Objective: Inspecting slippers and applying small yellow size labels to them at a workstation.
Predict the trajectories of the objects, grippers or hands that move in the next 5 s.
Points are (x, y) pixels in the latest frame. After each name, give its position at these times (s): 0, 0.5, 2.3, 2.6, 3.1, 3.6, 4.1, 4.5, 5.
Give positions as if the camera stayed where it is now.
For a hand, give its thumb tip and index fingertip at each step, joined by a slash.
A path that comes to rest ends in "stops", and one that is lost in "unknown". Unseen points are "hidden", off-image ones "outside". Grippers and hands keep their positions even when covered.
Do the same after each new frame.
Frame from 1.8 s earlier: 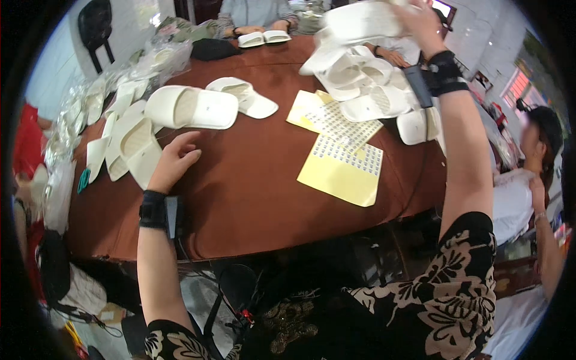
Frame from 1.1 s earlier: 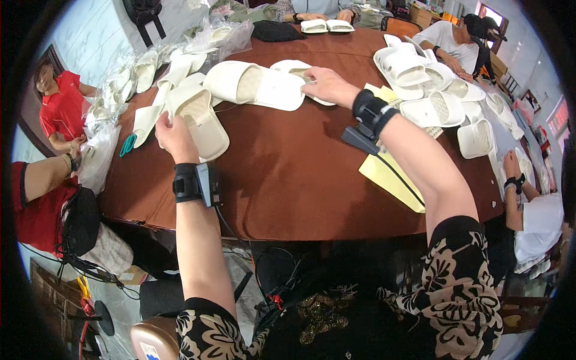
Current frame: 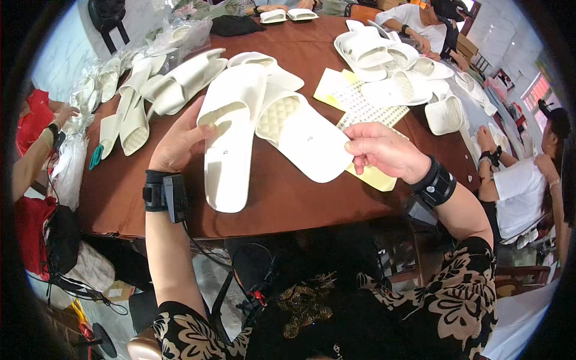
white slipper: (231, 135) (240, 149) (243, 173) (244, 173) (252, 182) stops
white slipper: (301, 133) (306, 141) (297, 147) stops
small size label: (311, 139) (312, 150) (308, 158) (308, 158) (308, 158) (311, 160) hidden hidden hidden
left hand: (215, 125)/(218, 96) (213, 128)/(215, 112) (217, 124)/(218, 115) (219, 123)/(219, 114) (267, 103)/(264, 87) (270, 117)/(266, 100) stops
right hand: (348, 145)/(341, 148) (348, 168)/(336, 160) (354, 132)/(338, 122) (354, 132)/(338, 122) (319, 148)/(304, 142) (317, 155)/(303, 152) (313, 154)/(300, 147) stops

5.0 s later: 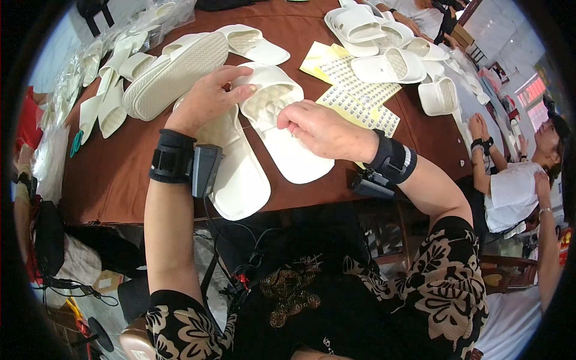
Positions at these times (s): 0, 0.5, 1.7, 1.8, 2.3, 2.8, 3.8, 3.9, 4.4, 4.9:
small size label: hidden hidden (299, 124) (302, 122) (330, 117) stops
right hand: (292, 128)/(283, 122) (291, 130)/(285, 126) (299, 125)/(293, 119) (303, 121)/(295, 113) (337, 106)/(325, 102) (326, 110)/(321, 105) (336, 112)/(325, 99) (339, 103)/(329, 92) (339, 105)/(327, 99) (338, 106)/(328, 99)

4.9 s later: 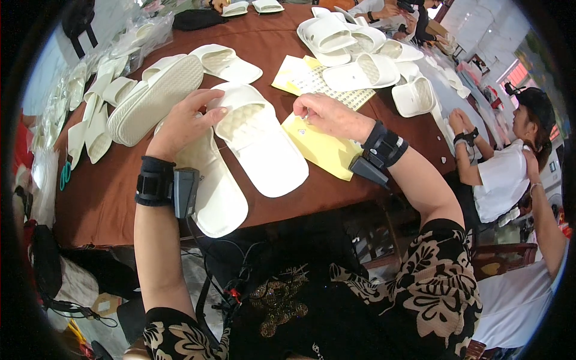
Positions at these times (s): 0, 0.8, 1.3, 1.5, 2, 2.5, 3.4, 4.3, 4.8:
white slipper: (210, 179) (210, 179) (210, 179) (210, 179) (210, 179) (210, 179) (364, 16) hidden hidden
white slipper: (259, 139) (259, 140) (259, 140) (260, 140) (261, 141) (257, 140) outside hidden hidden
white slipper: (157, 99) (157, 99) (157, 99) (157, 99) (157, 99) (157, 99) (157, 99) (181, 117) (178, 118)
white slipper: (148, 85) (148, 85) (148, 85) (148, 85) (148, 85) (148, 85) (148, 85) (205, 99) (199, 98)
small size label: (304, 117) (311, 114) (283, 144) (278, 147) (279, 148) (280, 147) hidden hidden hidden
left hand: (223, 111)/(221, 96) (222, 111)/(220, 97) (223, 111)/(220, 96) (223, 111)/(220, 96) (224, 111)/(220, 96) (169, 97)/(176, 89) (157, 96)/(165, 93) (138, 100)/(146, 107) (144, 105)/(145, 113)
right hand: (312, 118)/(302, 112) (315, 117)/(309, 108) (286, 133)/(274, 131) (280, 133)/(271, 131) (273, 121)/(268, 116) (259, 102)/(244, 90) (421, 7)/(429, 0) (292, 82)/(286, 71) (237, 80)/(242, 79)

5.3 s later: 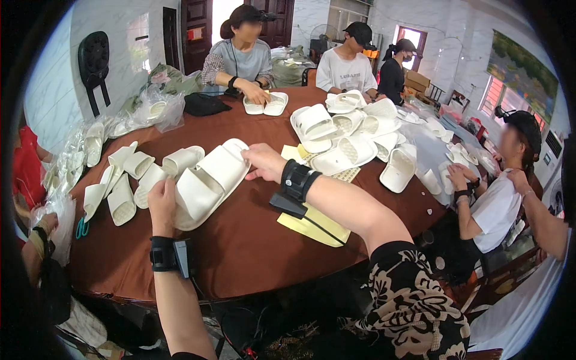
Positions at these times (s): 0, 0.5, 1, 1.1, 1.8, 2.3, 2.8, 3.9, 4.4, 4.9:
white slipper: (202, 192) (221, 173) (210, 210) (213, 213) (217, 229) (216, 231) (217, 230) (223, 229) stops
white slipper: (224, 168) (249, 150) (264, 164) (266, 176) (237, 209) stops
small size label: hidden hidden hidden hidden hidden (301, 211) (303, 209) (233, 239) hidden hidden
left hand: (170, 179)/(173, 187) (191, 188)/(194, 174) (161, 177)/(166, 172) (165, 176)/(170, 171) (181, 185)/(184, 183) (184, 186)/(184, 186) (185, 187)/(187, 187) (188, 184)/(188, 184) stops
right hand: (241, 154)/(238, 157) (271, 135)/(268, 137) (296, 122)/(292, 126) (288, 126)/(285, 131) (299, 189)/(294, 185) (303, 211)/(299, 205) (306, 209)/(302, 203) (234, 226)/(223, 228) (227, 230)/(220, 230) (233, 235)/(226, 234)

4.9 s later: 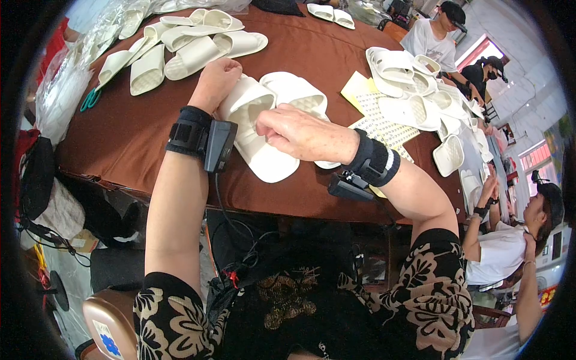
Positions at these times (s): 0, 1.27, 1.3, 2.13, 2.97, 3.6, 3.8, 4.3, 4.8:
right hand: (276, 137)/(267, 134) (275, 137)/(273, 129) (275, 136)/(273, 129) (272, 135)/(272, 129) (274, 141)/(271, 128) (288, 147)/(276, 140) (286, 149)/(274, 140) (286, 149)/(274, 142) (288, 152)/(276, 144)

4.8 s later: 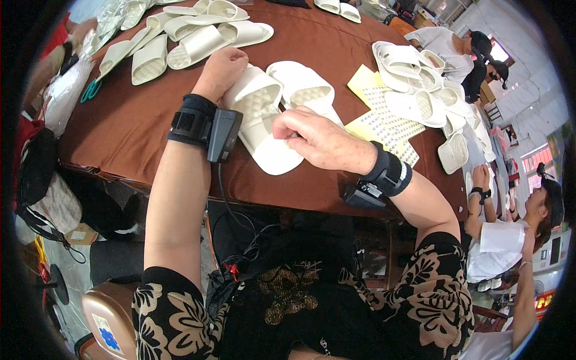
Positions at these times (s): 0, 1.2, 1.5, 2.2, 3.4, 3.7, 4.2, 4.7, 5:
white slipper: hidden (261, 124) (259, 122) (244, 57) (377, 58) (449, 73) hidden hidden hidden
white slipper: (308, 98) (308, 98) (315, 109) (382, 36) hidden hidden hidden hidden hidden
nested pair of white slippers: (219, 43) (219, 43) (219, 43) (219, 43) (219, 43) (219, 43) (224, 40) (266, 47) (297, 64)
right hand: (293, 143)/(281, 135) (317, 75)/(313, 62) (292, 85)/(288, 68) (404, 39)/(401, 44) (408, 73)/(406, 77) (459, 81)/(454, 78) (436, 89)/(433, 82) (404, 84)/(395, 78) (371, 84)/(355, 81)

